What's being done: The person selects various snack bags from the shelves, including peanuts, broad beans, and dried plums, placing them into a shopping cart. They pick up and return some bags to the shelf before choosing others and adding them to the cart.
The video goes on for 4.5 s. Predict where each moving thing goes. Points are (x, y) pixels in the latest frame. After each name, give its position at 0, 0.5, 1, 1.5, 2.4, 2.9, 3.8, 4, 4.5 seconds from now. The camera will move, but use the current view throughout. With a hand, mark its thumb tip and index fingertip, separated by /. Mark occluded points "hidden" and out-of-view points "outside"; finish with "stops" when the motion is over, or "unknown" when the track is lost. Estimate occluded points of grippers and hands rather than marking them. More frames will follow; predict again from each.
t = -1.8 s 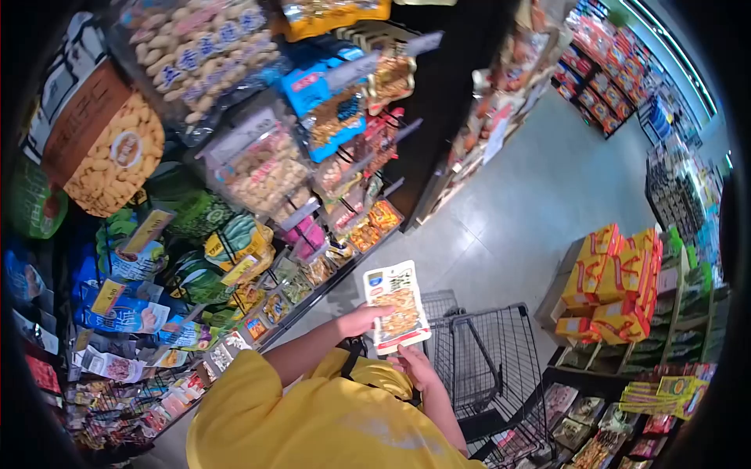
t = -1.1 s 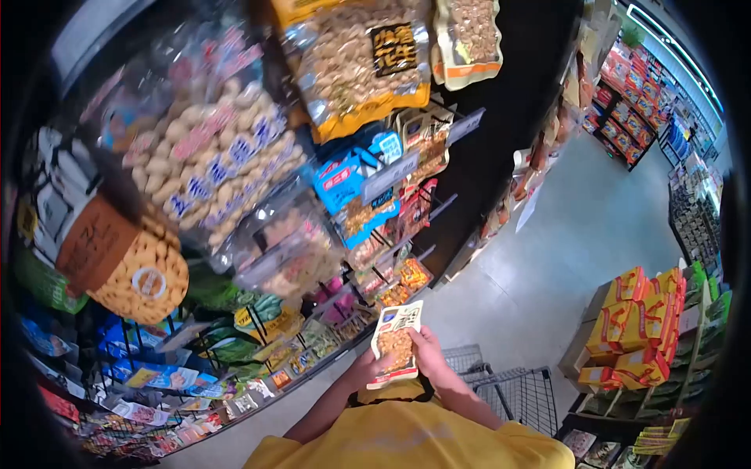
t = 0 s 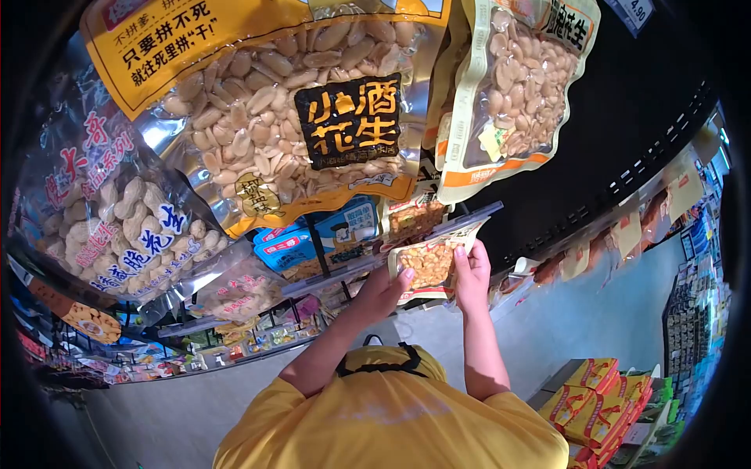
cream peanut packet with red stripe: (429, 263) (426, 260) (431, 258) (428, 248) (423, 233) stops
left hand: (411, 272)/(406, 282) (381, 254)/(402, 250) (402, 261)/(412, 262) (402, 244)/(410, 249) (378, 374)/(383, 361) (329, 420)/(338, 411) outside outside outside
right hand: (458, 248)/(455, 239) (457, 244)/(454, 236) (462, 238)/(460, 230) (457, 207)/(461, 200) (423, 317)/(429, 303) (389, 443)/(401, 438) outside outside outside

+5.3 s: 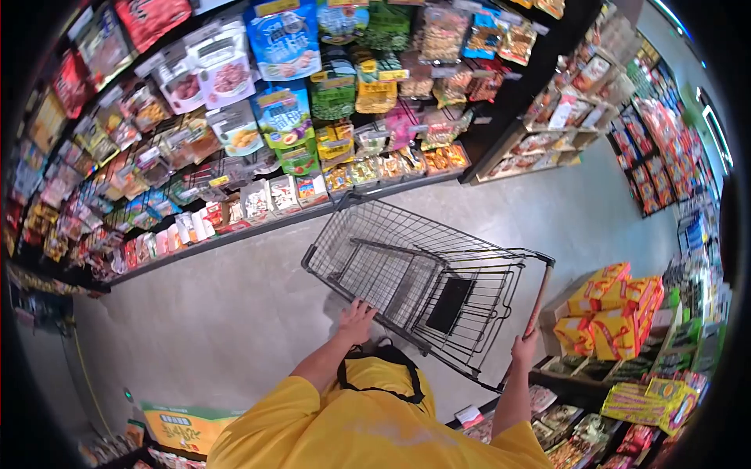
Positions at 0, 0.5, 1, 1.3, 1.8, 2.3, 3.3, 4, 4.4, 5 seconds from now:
black wire shopping cart: (417, 285) (375, 271) (353, 279) (341, 276) (328, 263) (323, 268) (334, 246) (332, 247) (336, 241) (344, 249)
left hand: (369, 332)/(375, 310) (330, 327)/(325, 307) (433, 301)/(410, 296) (427, 308)/(412, 303) (426, 304)/(411, 295) (431, 314)/(415, 309) (431, 215)/(421, 213) (438, 209)/(430, 208) (452, 203)/(441, 200) (462, 199)/(452, 198)
right hand: (518, 338)/(533, 329) (479, 285)/(491, 271) (520, 348)/(516, 348) (532, 409)/(532, 410) (532, 307)/(528, 308) (495, 211)/(492, 213) (497, 84)/(502, 82) (496, 81)/(500, 79) (497, 80)/(500, 80) (503, 89)/(500, 87)

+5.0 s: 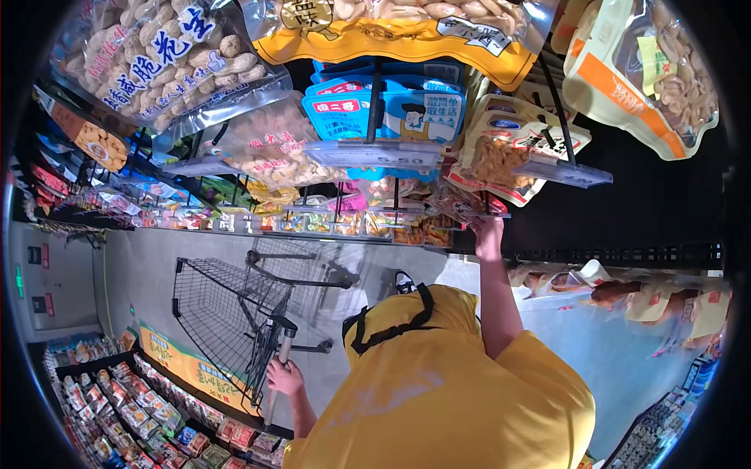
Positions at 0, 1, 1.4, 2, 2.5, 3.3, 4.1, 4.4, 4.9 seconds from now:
cream peanut packet with red stripe: (507, 159) (507, 159) (507, 159) (507, 159) (507, 159) (507, 159) (509, 157) (492, 168) (441, 214)
black wire shopping cart: (232, 322) (249, 328) (244, 324) (244, 324) (242, 319) (244, 321) (258, 334) (268, 336) (271, 335)
red-edged clear snack bag: (464, 205) (416, 268) (286, 308) (254, 356) (259, 326) (279, 318) stops
left hand: (288, 363)/(276, 359) (293, 364)/(278, 354) (262, 359)/(264, 352) (237, 391)/(245, 392) (247, 345)/(253, 344) (256, 366)/(260, 362) (304, 386)/(280, 387) (315, 390)/(289, 389) (312, 391)/(300, 387)
right hand: (484, 210)/(483, 204) (424, 277)/(421, 270) (261, 327)/(257, 320) (237, 375)/(240, 358) (272, 358)/(265, 351) (288, 364)/(285, 363) (513, 211)/(544, 186) (503, 221)/(504, 198) (478, 261)/(471, 248)

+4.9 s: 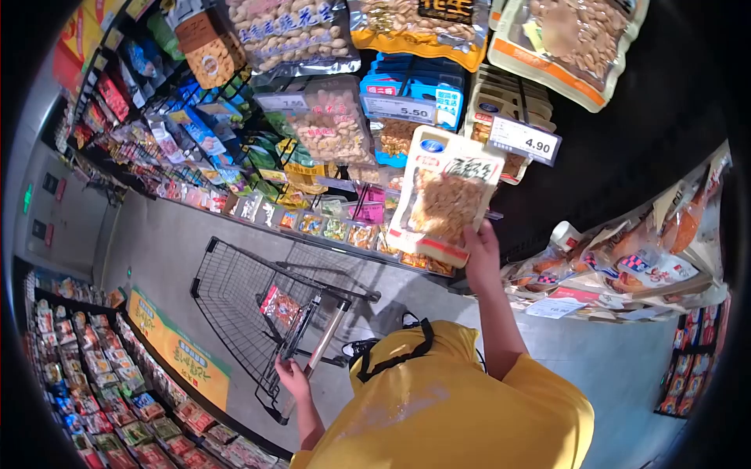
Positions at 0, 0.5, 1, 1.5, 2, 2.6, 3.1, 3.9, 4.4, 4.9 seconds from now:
cream peanut packet with red stripe: (445, 199) (342, 327) (276, 323) (265, 309) stops
black wire shopping cart: (264, 314) (264, 309) (264, 309) (262, 309) (252, 303) (237, 302) (243, 308) (244, 310) (248, 308) (254, 303)
blue peanut bag: (405, 123) (405, 123) (405, 123) (405, 123) (405, 123) (405, 123) (405, 123) (416, 139) (415, 156) (360, 241)
left hand: (291, 362)/(280, 355) (320, 353)/(330, 349) (254, 374)/(245, 367) (265, 381)/(259, 375) (264, 371)/(254, 365) (252, 364)/(236, 356) (263, 367)/(267, 366) (269, 367)/(273, 370) (276, 365)/(279, 368) (276, 362)/(279, 363)
right hand: (469, 229)/(464, 219) (344, 335)/(340, 334) (259, 335)/(261, 333) (260, 327)/(263, 313) (291, 323)/(291, 320) (282, 320)/(281, 316) (418, 231)/(422, 216) (432, 164)/(440, 164) (438, 181)/(442, 166) (371, 247)/(374, 243)

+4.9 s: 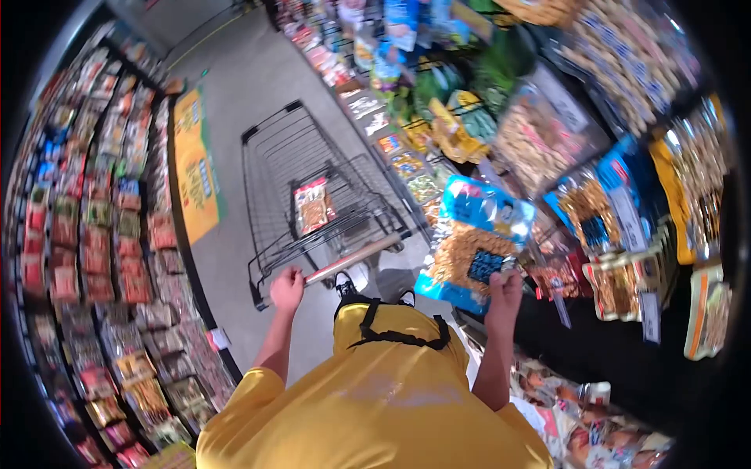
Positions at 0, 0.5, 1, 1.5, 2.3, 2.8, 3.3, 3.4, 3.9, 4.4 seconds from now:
black wire shopping cart: (315, 197) (291, 190) (291, 190) (295, 190) (304, 189) (310, 187) (315, 186) (313, 188) stops
blue peanut bag: (473, 246) (327, 245) (293, 202) (313, 195) stops
small clear nut bag with orange print: (531, 235) (531, 235) (531, 235) (531, 235) (531, 235) (527, 234) (526, 234) (524, 237) (502, 250) (441, 258)
left hand: (297, 272)/(298, 273) (296, 266)/(307, 266) (269, 211)/(269, 213) (289, 242)/(293, 244) (335, 272)/(334, 259) (338, 271)/(334, 261) (338, 271)/(333, 263) (339, 271)/(332, 263) (339, 271)/(334, 263) (325, 257)/(329, 245)
right hand: (495, 273)/(499, 272) (330, 245)/(337, 236) (304, 235)/(309, 218) (332, 259)/(330, 248) (481, 261)/(479, 258) (541, 246)/(559, 245) (541, 250)/(547, 247) (536, 256)/(542, 250) (522, 270)/(521, 261) (467, 281)/(463, 267)

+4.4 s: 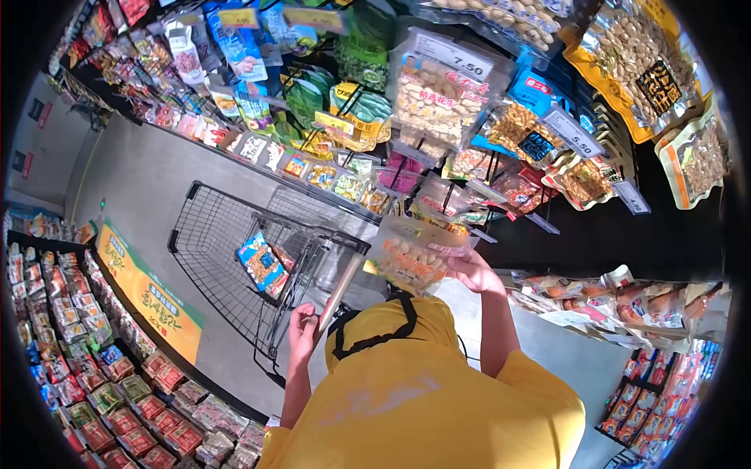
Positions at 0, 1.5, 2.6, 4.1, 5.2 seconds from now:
black wire shopping cart: (256, 264) (244, 266) (233, 239) (237, 219) (218, 241)
small clear nut bag with orange print: (412, 254) (250, 270) (251, 236) (251, 236) hidden
large clear peanut bag with pink print: (440, 96) (440, 96) (440, 96) (411, 119) (228, 249)
left hand: (314, 319)/(309, 305) (238, 296)/(242, 295) (285, 313)/(278, 309) (298, 283)/(286, 286) (289, 320)/(282, 318)
right hand: (448, 260)/(436, 250) (301, 310)/(307, 310) (430, 166)/(448, 149) (451, 128)/(455, 123) (236, 224)/(236, 220)

